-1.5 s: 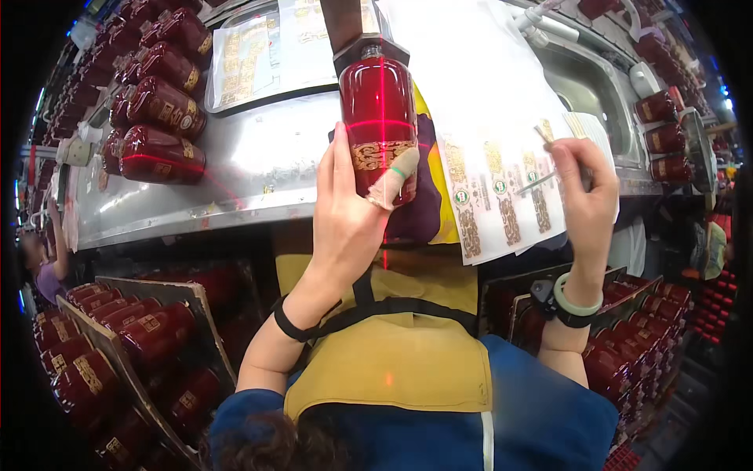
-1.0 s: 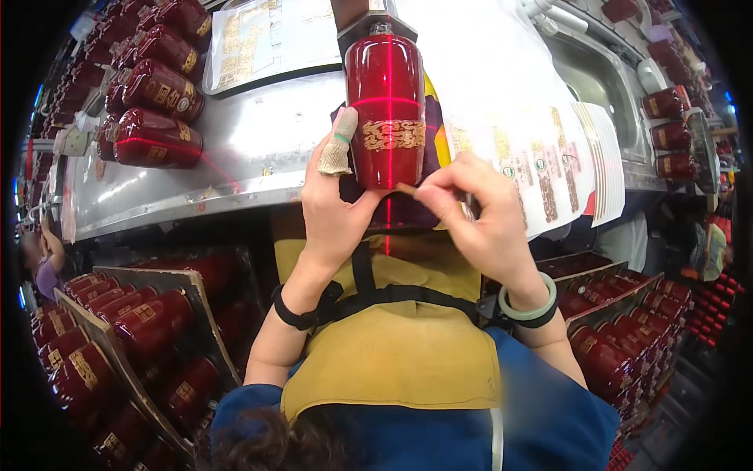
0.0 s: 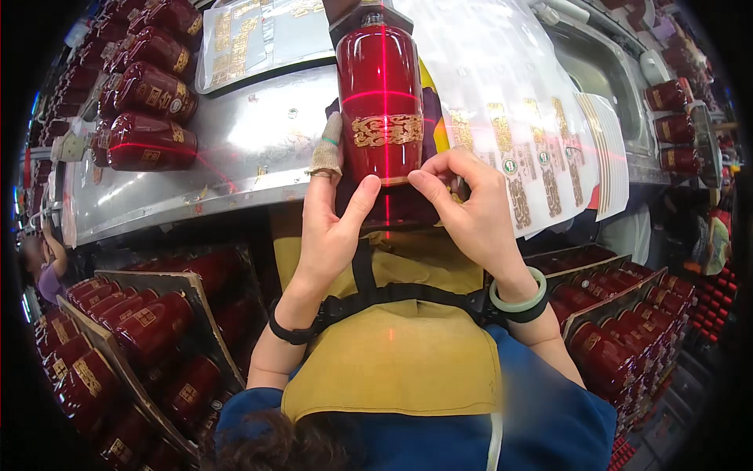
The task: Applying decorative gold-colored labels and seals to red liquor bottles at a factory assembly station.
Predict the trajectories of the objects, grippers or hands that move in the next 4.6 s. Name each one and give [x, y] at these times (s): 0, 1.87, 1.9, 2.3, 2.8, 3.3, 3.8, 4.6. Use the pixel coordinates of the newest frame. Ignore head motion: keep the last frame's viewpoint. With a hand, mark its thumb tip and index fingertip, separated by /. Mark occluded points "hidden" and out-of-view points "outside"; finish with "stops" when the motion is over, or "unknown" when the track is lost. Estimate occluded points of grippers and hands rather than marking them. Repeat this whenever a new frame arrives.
dark flat scraper card: [456, 188] [454, 188] [453, 188] [465, 181] [476, 182] stops
left hand: [375, 179]/[338, 122] [369, 179]/[370, 168] [368, 179]/[370, 168] [366, 177]/[365, 166] [371, 180]/[378, 168] [369, 180]/[365, 164] [379, 191]/[364, 160] [362, 175]/[341, 123]
right hand: [415, 178]/[426, 180] [409, 178]/[426, 181] [410, 178]/[426, 181] [420, 175]/[434, 175] [432, 178]/[442, 179] [433, 180]/[441, 179] [429, 177]/[437, 177] [433, 184]/[442, 183]

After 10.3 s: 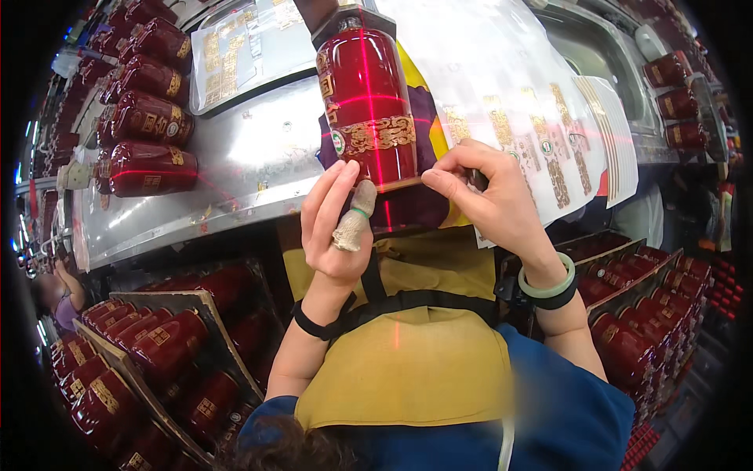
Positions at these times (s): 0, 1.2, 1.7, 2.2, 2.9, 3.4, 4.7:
thin gold decal strip: [398, 185] [388, 186] [403, 183] [384, 194] [400, 183] [398, 183] [384, 187]
dark flat scraper card: [475, 179] [465, 184] [471, 181] [474, 200] [475, 177] [471, 179] [453, 175]
right hand: [428, 180]/[438, 178] [417, 181]/[427, 180] [425, 177]/[435, 175] [418, 202]/[427, 196] [428, 175]/[438, 174] [424, 176]/[432, 174] [407, 175]/[421, 173]

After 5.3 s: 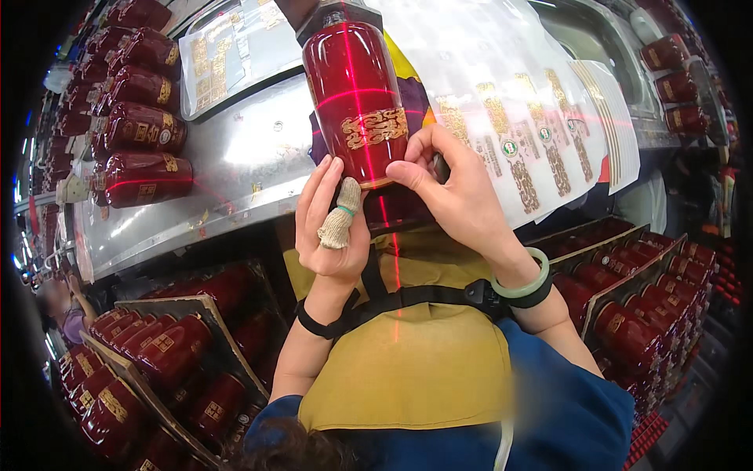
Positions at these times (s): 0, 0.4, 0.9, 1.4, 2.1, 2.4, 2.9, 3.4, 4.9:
red liquor bottle with gold decoration: [356, 101] [357, 102] [356, 104] [353, 101] [359, 102] [364, 103] [362, 103] [361, 100] [659, 42]
dark flat scraper card: [439, 167] [442, 168] [454, 182] [407, 195] [413, 192] [411, 192] [409, 201] [443, 112] hidden
left hand: [353, 184]/[337, 163] [354, 186]/[338, 165] [390, 189]/[341, 161] [358, 172]/[360, 127] [357, 179]/[354, 134] [343, 180]/[328, 136] [347, 183]/[329, 145] [304, 89]/[291, 77] [345, 92]/[347, 67]
right hand: [391, 167]/[410, 166] [392, 169]/[408, 166] [458, 157]/[448, 144] [407, 167]/[407, 161] [415, 163]/[415, 157] [415, 162]/[415, 156] [424, 166]/[425, 161] [443, 78]/[423, 80] [658, 24]/[661, 30]

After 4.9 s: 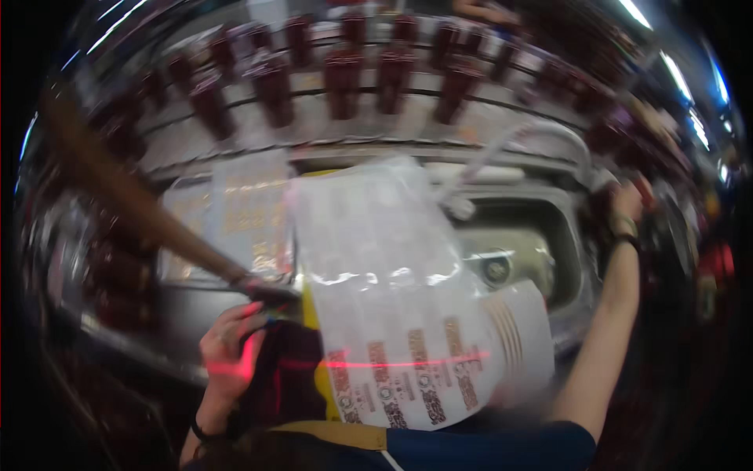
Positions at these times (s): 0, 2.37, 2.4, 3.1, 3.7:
red liquor bottle with gold decoration: hidden [259, 419] [262, 418] [272, 342] [263, 345]
left hand: [259, 334]/[259, 320] [221, 325]/[215, 294] [219, 314]/[210, 280] [281, 397]/[237, 339] [271, 387]/[234, 347]
right hand: [617, 185]/[620, 189] [248, 426]/[248, 386] [251, 421]/[251, 386] [257, 320]/[276, 323] [508, 284]/[511, 264]

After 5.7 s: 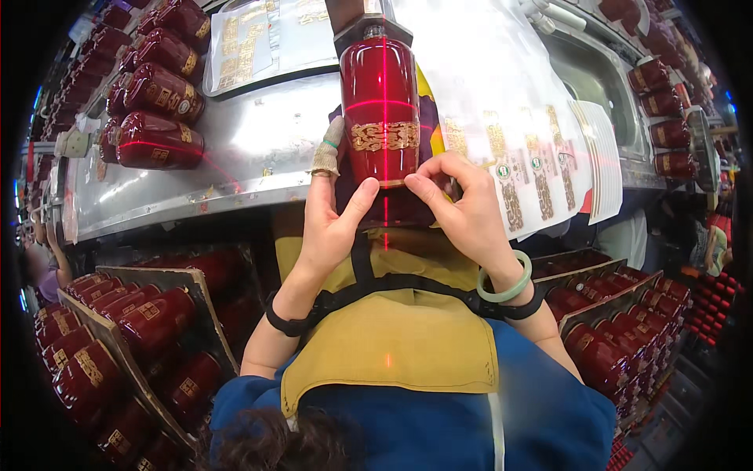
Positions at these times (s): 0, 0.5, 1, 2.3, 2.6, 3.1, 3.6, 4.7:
thin gold decal strip: [392, 184] [391, 184] [387, 183] [407, 180] stops
dark flat scraper card: [452, 188] [450, 188] [450, 188] [467, 182] stops
left hand: [374, 182]/[340, 123] [376, 183]/[340, 124] [367, 180]/[337, 126] [375, 177]/[378, 173] [371, 177]/[369, 170] [377, 176]/[377, 164] [362, 181]/[354, 162] [378, 177]/[376, 168]
right hand: [410, 181]/[422, 182] [410, 180]/[421, 182] [406, 180]/[423, 184] [429, 178]/[439, 178] stops

